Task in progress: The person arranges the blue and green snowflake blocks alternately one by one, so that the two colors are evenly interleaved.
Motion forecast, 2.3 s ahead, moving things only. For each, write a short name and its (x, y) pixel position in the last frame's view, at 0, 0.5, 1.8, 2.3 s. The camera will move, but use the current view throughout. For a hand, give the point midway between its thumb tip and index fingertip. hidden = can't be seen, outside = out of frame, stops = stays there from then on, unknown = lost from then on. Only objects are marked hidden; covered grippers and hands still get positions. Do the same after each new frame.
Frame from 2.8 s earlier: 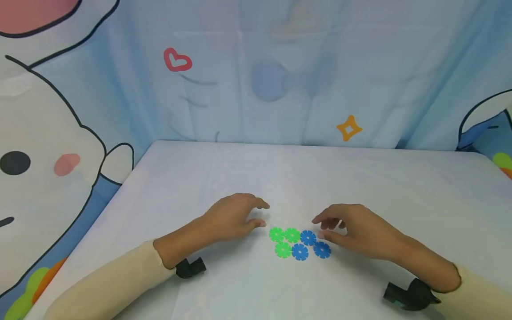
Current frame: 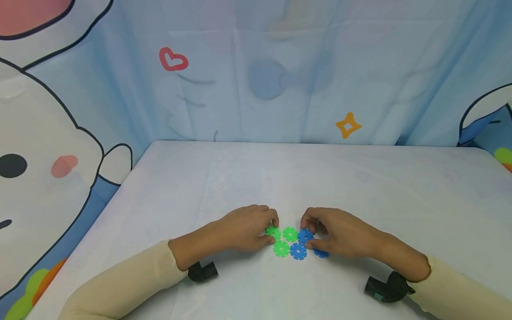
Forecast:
green snowflake block: (274, 234) (273, 234) (273, 228) (269, 200)
blue snowflake block: (306, 236) (306, 237) (305, 238) (301, 209)
left hand: (289, 232) (288, 232) (289, 228) (284, 199)
right hand: (317, 236) (315, 234) (316, 240) (314, 210)

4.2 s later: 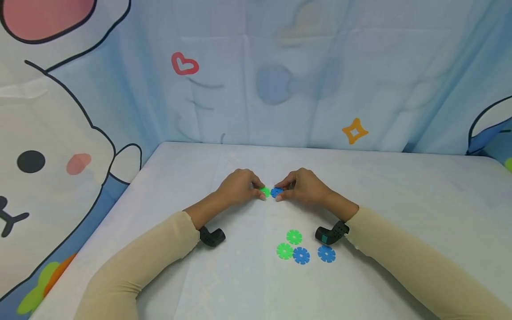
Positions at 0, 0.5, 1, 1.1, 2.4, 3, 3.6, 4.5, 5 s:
right hand: (289, 192) (289, 192) (289, 192) (289, 192) (289, 191) (289, 190) (289, 190) (292, 189) (300, 214)

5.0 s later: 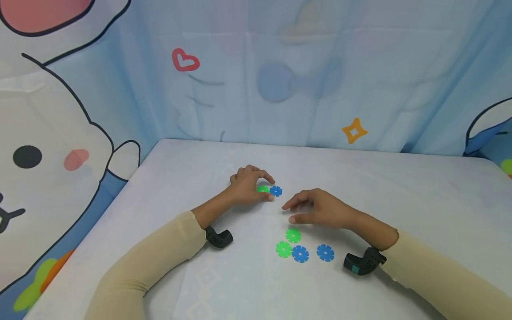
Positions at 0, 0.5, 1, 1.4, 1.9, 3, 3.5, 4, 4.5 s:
right hand: (300, 213) (304, 233) (304, 234) (306, 235) (307, 235) (309, 235) (307, 235) (305, 236) (306, 231)

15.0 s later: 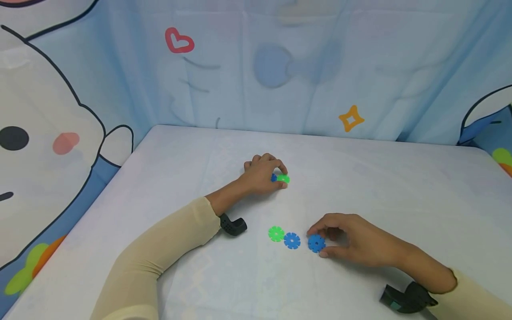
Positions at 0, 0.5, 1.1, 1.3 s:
blue snowflake block: (316, 243) (317, 244) (317, 231) (316, 220)
right hand: (325, 241) (325, 243) (327, 231) (327, 222)

